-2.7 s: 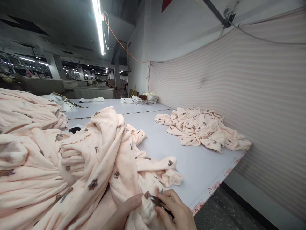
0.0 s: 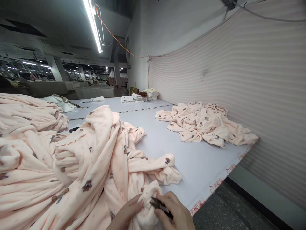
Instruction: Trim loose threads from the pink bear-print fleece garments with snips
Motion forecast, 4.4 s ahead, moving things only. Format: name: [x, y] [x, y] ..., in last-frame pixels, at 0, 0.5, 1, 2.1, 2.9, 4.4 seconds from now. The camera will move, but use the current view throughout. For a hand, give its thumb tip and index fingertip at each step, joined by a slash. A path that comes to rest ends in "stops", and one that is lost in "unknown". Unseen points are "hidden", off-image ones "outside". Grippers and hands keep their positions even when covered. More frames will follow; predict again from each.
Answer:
black thread snips: [161, 206] [169, 199] [174, 190] [169, 201] [168, 202] [180, 200]
right hand: [159, 209]/[155, 197] [164, 195]/[160, 190] [168, 189]/[169, 195] [163, 199]/[160, 196] [164, 202]/[161, 195] [172, 194]/[170, 193]

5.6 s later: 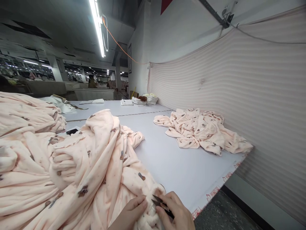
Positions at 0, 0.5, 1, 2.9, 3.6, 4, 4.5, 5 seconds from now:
black thread snips: [162, 205] [164, 216] [158, 208] [134, 141] [154, 132] [153, 132] [154, 130] [152, 135]
bunch of pink bear-print fleece garments: [110, 180] [108, 184] hidden [103, 160] [118, 142] [120, 137] [122, 137] [122, 138]
left hand: [149, 201]/[153, 207] [136, 211]/[138, 198] unknown
right hand: [159, 205]/[156, 195] [163, 216]/[159, 209] [148, 213]/[152, 207] [136, 141]/[131, 136] [151, 129]/[151, 133] [149, 129]/[151, 139] [150, 131]/[148, 129] [148, 132]/[144, 135]

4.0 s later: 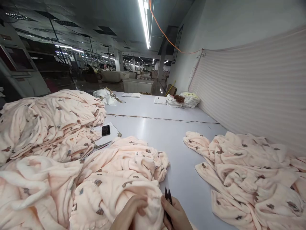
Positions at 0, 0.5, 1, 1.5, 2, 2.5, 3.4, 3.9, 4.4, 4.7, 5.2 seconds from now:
black thread snips: [168, 201] [167, 209] [162, 212] [163, 206] [164, 218] [155, 216] [157, 199] [150, 193] [160, 183] [161, 186] [155, 187]
bunch of pink bear-print fleece garments: [117, 192] [118, 196] [118, 197] [119, 200] [119, 201] [117, 203] [103, 208] [93, 220] [108, 211] [109, 199] [108, 201]
left hand: [147, 228]/[148, 201] [146, 215]/[151, 214] [145, 218]/[148, 197] [148, 216]/[151, 214] [146, 222]/[151, 219] [145, 226]/[148, 226] unknown
right hand: [161, 195]/[161, 211] [160, 208]/[158, 197] [156, 206]/[151, 201] [159, 208]/[157, 207] [159, 221]/[154, 210] [158, 221]/[149, 223] [148, 198]/[149, 185] [147, 194]/[146, 194] [154, 180]/[154, 179] [153, 184]/[154, 189] [149, 186]/[150, 182]

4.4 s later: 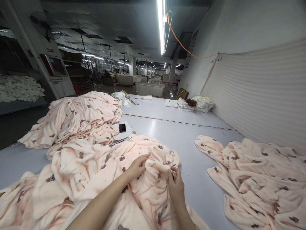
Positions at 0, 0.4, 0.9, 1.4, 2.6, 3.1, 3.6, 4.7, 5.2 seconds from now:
black thread snips: [174, 174] [175, 176] [170, 176] [159, 181] [161, 168] [161, 195] [171, 164] [164, 168] [166, 171]
bunch of pink bear-print fleece garments: [131, 188] [132, 179] [132, 180] [128, 182] [128, 181] [128, 176] [135, 171] [124, 186] [131, 176]
left hand: [146, 165]/[152, 163] [145, 207]/[155, 190] [120, 185]/[121, 180] [119, 178]/[124, 167] [132, 210]/[134, 206] [141, 178]/[143, 174] [153, 190]/[156, 187] unknown
right hand: [168, 171]/[168, 171] [168, 174]/[168, 178] [165, 174]/[165, 172] [152, 178]/[152, 181] [157, 166]/[157, 160] [155, 193]/[155, 198] [165, 162]/[164, 161] [161, 165]/[160, 166] unknown

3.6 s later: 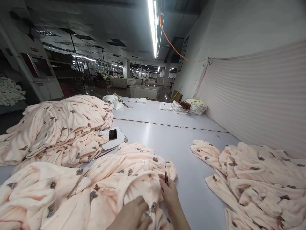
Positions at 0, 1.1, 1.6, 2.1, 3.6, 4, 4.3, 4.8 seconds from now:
black thread snips: [166, 179] [158, 184] [160, 189] [163, 194] [160, 201] outside outside outside
bunch of pink bear-print fleece garments: [122, 193] [109, 214] [116, 202] [115, 199] [98, 218] outside outside outside
right hand: [159, 177]/[158, 175] [154, 181]/[153, 181] unknown

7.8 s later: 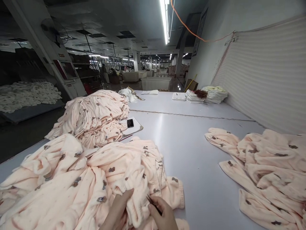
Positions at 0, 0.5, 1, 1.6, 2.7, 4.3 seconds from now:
black thread snips: [155, 205] [144, 209] [164, 175] [160, 182] [153, 185] [150, 192]
bunch of pink bear-print fleece garments: [123, 184] [123, 183] [122, 183] [126, 175] [123, 175] [122, 179]
right hand: [149, 205]/[147, 201] [144, 211]/[142, 202] [160, 175]/[161, 174] [157, 181]/[158, 179] [153, 186]/[150, 181] [145, 194]/[145, 189]

